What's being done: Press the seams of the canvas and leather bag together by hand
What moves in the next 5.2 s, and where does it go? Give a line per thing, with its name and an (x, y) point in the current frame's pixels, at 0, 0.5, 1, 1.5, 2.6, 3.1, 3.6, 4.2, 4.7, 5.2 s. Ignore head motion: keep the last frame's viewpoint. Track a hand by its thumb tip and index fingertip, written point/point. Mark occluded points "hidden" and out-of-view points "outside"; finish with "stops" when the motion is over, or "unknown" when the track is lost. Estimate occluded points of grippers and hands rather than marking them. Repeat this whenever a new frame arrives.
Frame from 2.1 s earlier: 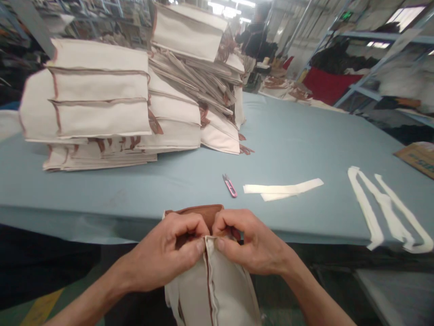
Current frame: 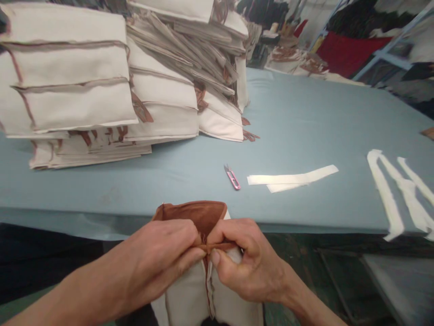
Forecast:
cream canvas bag with brown leather trim: (203, 272) (191, 279) (205, 276) (216, 275) (205, 280) (215, 278) (209, 267) (200, 266) (190, 271) (197, 267)
left hand: (196, 248)/(186, 268) (195, 276)/(177, 263) (193, 266)/(175, 297) unknown
right hand: (220, 252)/(221, 264) (205, 259)/(206, 271) (232, 246)/(241, 245) (250, 264)/(266, 283) (224, 248)/(237, 262) (202, 259)/(228, 253) (206, 243)/(223, 252) (209, 243)/(219, 248) (200, 251)/(205, 255) (210, 246)/(212, 256)

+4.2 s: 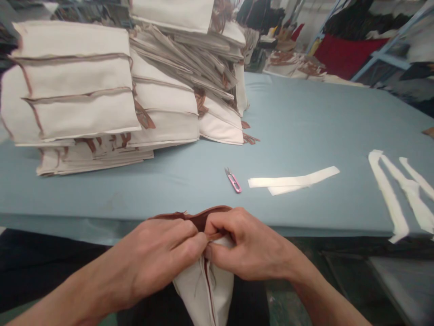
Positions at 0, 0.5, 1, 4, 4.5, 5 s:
cream canvas bag with brown leather trim: (203, 270) (193, 275) (200, 272) (191, 265) (221, 265) (209, 265)
left hand: (192, 243)/(198, 259) (180, 250)/(194, 258) (194, 248)/(183, 266) unknown
right hand: (211, 247)/(221, 252) (202, 255)/(208, 259) (212, 250)/(215, 261) (229, 317)/(226, 311) unknown

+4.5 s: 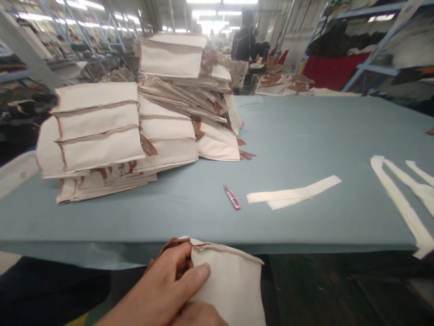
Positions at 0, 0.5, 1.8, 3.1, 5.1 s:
cream canvas bag with brown leather trim: (216, 285) (205, 286) (188, 295) (184, 296) (203, 279)
left hand: (208, 268)/(214, 267) (196, 279)/(199, 289) (192, 271)/(182, 293) (186, 261)/(185, 286) (203, 262)/(203, 277)

